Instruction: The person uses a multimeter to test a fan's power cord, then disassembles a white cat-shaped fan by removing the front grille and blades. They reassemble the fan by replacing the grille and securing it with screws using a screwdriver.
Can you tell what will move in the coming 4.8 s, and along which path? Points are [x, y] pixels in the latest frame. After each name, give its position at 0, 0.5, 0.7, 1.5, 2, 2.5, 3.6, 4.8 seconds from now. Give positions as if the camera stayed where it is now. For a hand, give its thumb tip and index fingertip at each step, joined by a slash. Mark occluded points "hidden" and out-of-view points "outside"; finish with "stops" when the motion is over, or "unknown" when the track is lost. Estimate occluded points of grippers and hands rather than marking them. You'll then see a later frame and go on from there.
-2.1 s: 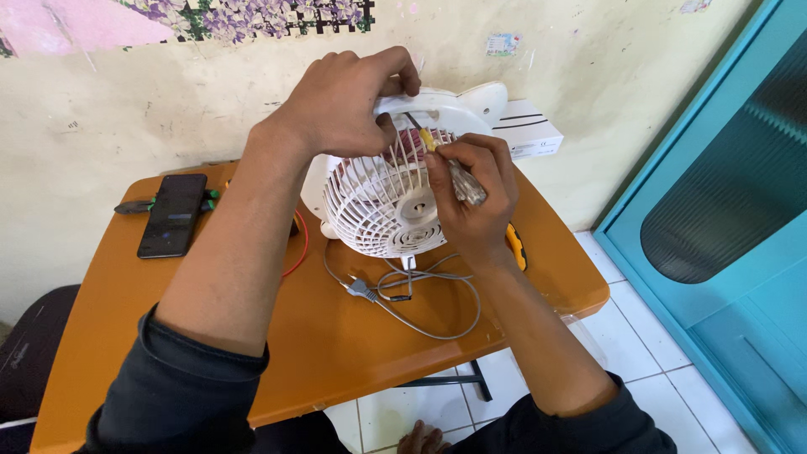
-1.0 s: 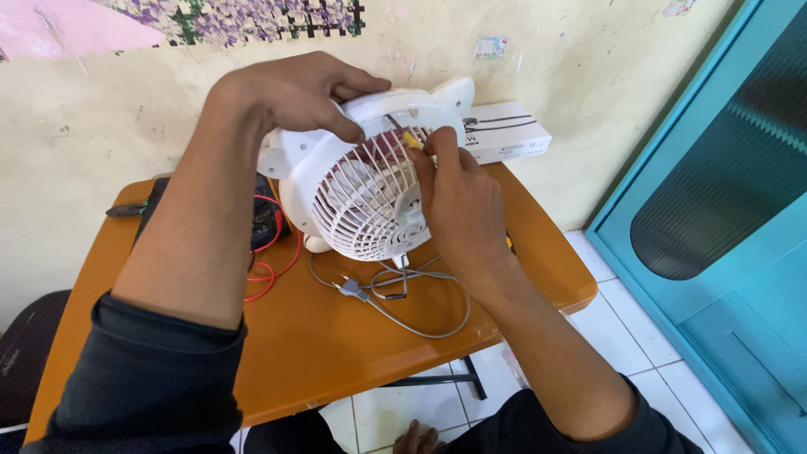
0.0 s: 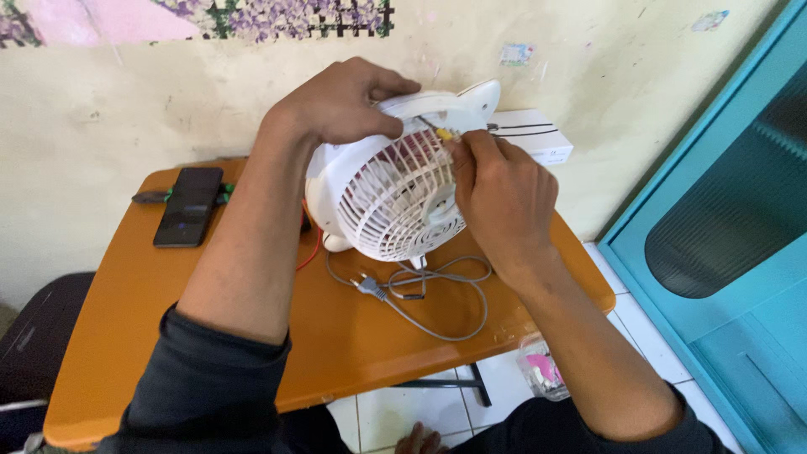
right hand: [452, 140]/[465, 145] [443, 136]/[457, 135] [445, 135]/[459, 138] [442, 144]/[455, 135] [429, 147]/[450, 139] [428, 146]/[453, 138] [432, 146]/[453, 143] [438, 140]/[466, 134]

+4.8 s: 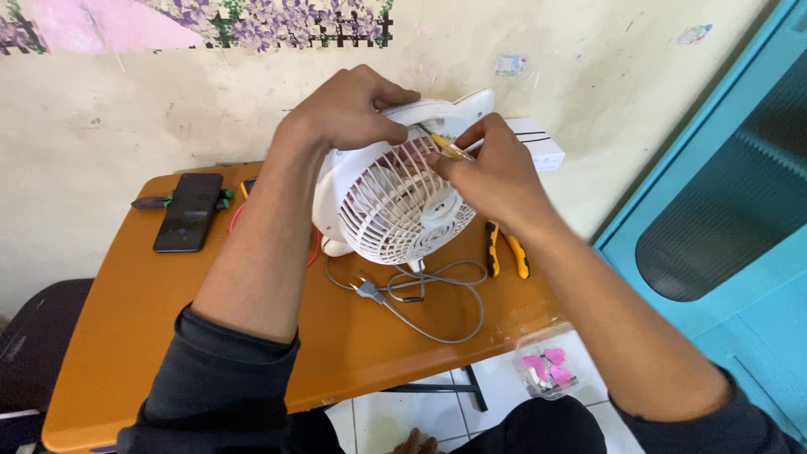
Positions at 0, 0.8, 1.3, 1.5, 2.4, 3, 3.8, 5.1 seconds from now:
white cat-shaped fan: [397, 183] [387, 180] [389, 186] [389, 182] [392, 183] [404, 181] [462, 261] [462, 261]
yellow clear-handled screwdriver: [448, 146] [436, 132] [432, 143] [431, 139] [425, 135] [488, 190] [433, 310] [599, 365]
left hand: [396, 137]/[411, 92] [389, 137]/[406, 92] [394, 140]/[407, 95] [390, 141]/[407, 96] [393, 144]/[410, 96] [401, 138]/[408, 96] [399, 315]/[392, 310] [537, 362]/[540, 356]
right hand: [438, 149]/[464, 144] [442, 149]/[456, 145] [434, 143]/[452, 149] [430, 151]/[447, 151] [443, 159]/[447, 152] [480, 197]/[487, 186] [438, 327]/[439, 304] [587, 362]/[587, 351]

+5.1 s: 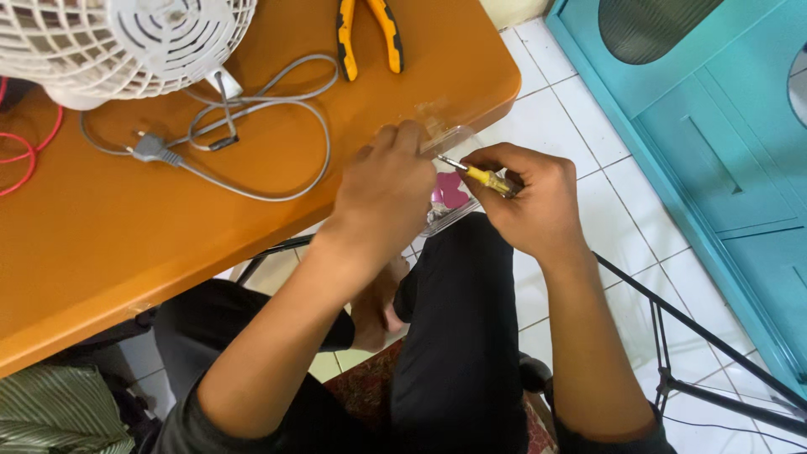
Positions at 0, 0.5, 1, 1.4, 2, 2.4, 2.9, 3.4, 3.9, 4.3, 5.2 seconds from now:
white cat-shaped fan: [113, 38] [113, 38] [113, 38] [113, 38] outside outside outside hidden outside outside outside
yellow clear-handled screwdriver: [485, 178] [443, 189] [359, 178] outside outside outside outside outside outside outside outside
small white fan knob: hidden [409, 170] [326, 157] outside outside outside outside outside outside outside outside
left hand: [411, 187]/[416, 178] [398, 181]/[404, 166] [303, 164]/[302, 146] outside outside outside outside unknown
right hand: [470, 177]/[471, 162] [425, 187]/[425, 161] [323, 184]/[327, 137] outside outside outside outside outside outside outside outside

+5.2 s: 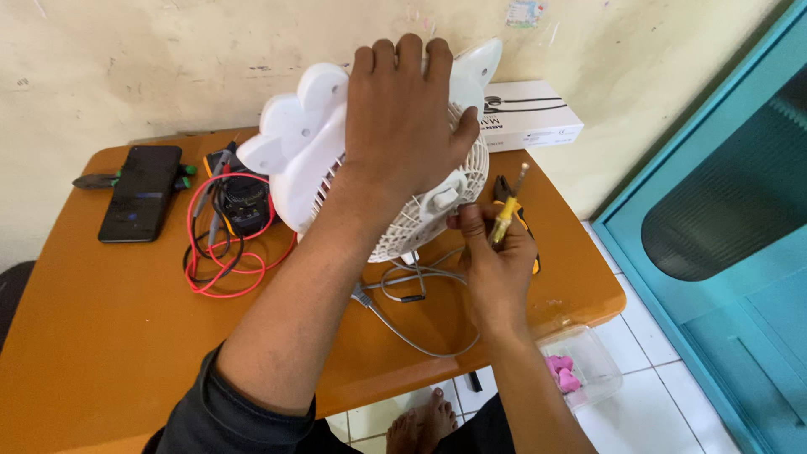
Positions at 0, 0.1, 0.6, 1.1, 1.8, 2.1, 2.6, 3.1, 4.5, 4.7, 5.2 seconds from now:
white cat-shaped fan: [378, 161] [380, 156] [383, 157] [381, 155] [381, 155] [382, 154] [382, 158] [383, 158] [390, 161] [384, 160] [396, 160]
yellow clear-handled screwdriver: [507, 214] [490, 234] [507, 200] [457, 250] [481, 219] [491, 216] [491, 209] [482, 215] [479, 252] [459, 249] [474, 220]
left hand: [466, 114]/[431, 52] [469, 113]/[441, 45] [466, 121]/[441, 49] [466, 119]/[443, 51] [465, 115]/[441, 52] [465, 114]/[442, 50] [464, 114]/[440, 51] [464, 113]/[440, 49] [383, 134]/[379, 92] [294, 184]/[235, 146] [353, 245]/[319, 211]
right hand: [464, 209]/[461, 211] [448, 219]/[462, 208] [440, 213]/[505, 174] [430, 220]/[450, 201] [430, 212]/[439, 201] [428, 209]/[439, 203] [432, 202]/[436, 204] [432, 200]/[435, 204] [443, 243]/[467, 223] [414, 254]/[468, 223] [443, 228]/[471, 185]

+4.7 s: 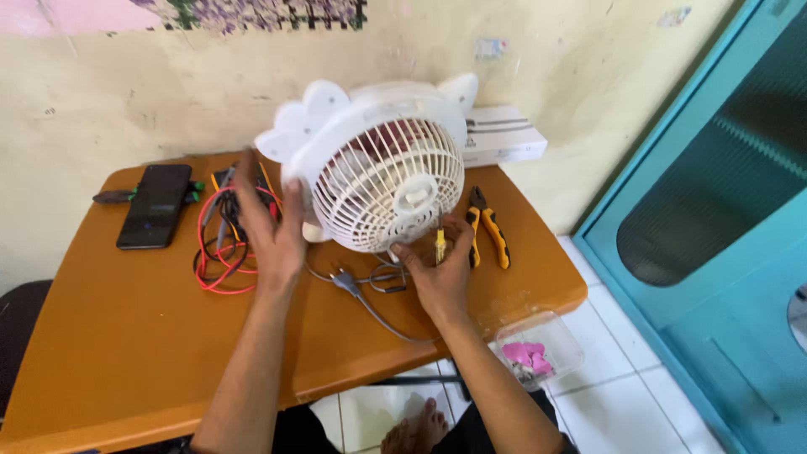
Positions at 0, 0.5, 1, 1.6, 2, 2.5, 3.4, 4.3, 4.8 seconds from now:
yellow clear-handled screwdriver: [440, 242] [452, 219] [435, 238] [442, 221] [479, 235] [484, 201] [437, 286] [404, 244] [417, 252]
grey power cord with plug: [385, 290] [385, 290] [385, 290] [385, 290] [385, 290] [385, 290] [519, 287] [398, 340] [394, 341]
left hand: [300, 185]/[251, 154] [349, 240]/[319, 212] [371, 266]/[336, 242] [361, 265]/[364, 252] [310, 211]/[286, 188] [301, 217]/[291, 208] [381, 282]/[378, 269] [369, 269]/[369, 268] [381, 288]/[376, 273]
right hand: [401, 248]/[447, 220] [426, 226]/[449, 189] [383, 257]/[454, 190] [385, 250]/[450, 168] [446, 247]/[452, 178] [462, 200]/[461, 203] [420, 313]/[434, 282] [386, 259]/[387, 254] [395, 273]/[400, 255]

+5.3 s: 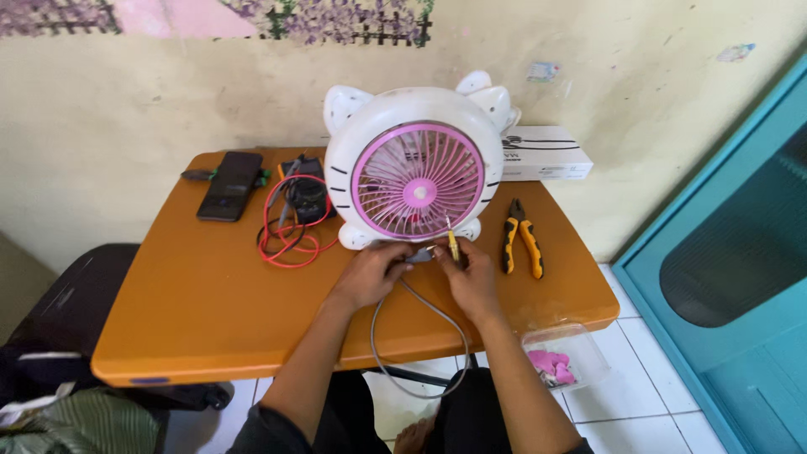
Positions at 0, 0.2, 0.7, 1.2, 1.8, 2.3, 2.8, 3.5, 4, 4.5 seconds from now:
yellow clear-handled screwdriver: [453, 243] [453, 244] [451, 244] [446, 242] [444, 247] [450, 239] [451, 240] [495, 293] [491, 283] [538, 275]
grey power cord with plug: [414, 322] [414, 333] [430, 333] [414, 341] [400, 337] [398, 291] [417, 260] [468, 263] [441, 269] [460, 270]
left hand: [410, 269]/[410, 256] [409, 270]/[408, 257] [408, 265]/[408, 250] [412, 260]/[410, 245] [412, 273]/[411, 255] [414, 271]/[412, 258] [416, 262]/[412, 244] [449, 286]/[451, 269] [430, 266]/[432, 257] [434, 261]/[425, 263]
right hand: [436, 254]/[436, 248] [437, 254]/[437, 247] [439, 254]/[437, 247] [431, 248]/[436, 250] [427, 255]/[432, 247] [436, 246]/[438, 242] [438, 243]/[451, 220] [504, 301]/[501, 287] [513, 277]/[503, 274] [554, 260]/[545, 260]

